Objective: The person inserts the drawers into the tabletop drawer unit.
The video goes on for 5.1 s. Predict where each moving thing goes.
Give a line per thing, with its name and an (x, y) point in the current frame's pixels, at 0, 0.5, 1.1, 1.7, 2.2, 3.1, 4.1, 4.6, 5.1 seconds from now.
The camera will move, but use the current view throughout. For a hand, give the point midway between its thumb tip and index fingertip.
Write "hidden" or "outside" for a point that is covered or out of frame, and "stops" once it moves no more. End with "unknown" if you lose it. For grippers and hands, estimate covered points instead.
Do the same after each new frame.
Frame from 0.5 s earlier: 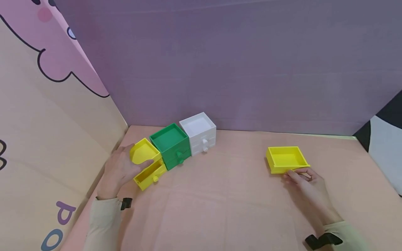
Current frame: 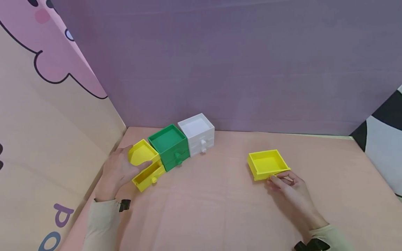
yellow plastic drawer: (268, 165) (254, 170) (237, 173) (218, 177) (201, 180) (168, 185) (154, 181) stops
right hand: (276, 175) (264, 179) (249, 183) (232, 187) (216, 189) (186, 193) (172, 189) (173, 189) (170, 188)

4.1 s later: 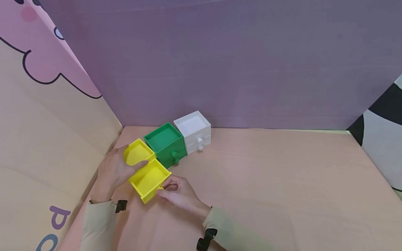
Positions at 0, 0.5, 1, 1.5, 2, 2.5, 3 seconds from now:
yellow plastic drawer: (150, 181) (151, 181) (149, 179) (148, 177) (147, 176) (145, 175) (144, 174)
right hand: (168, 188) (170, 188) (166, 187) (164, 182) (163, 179) (159, 174) (157, 171)

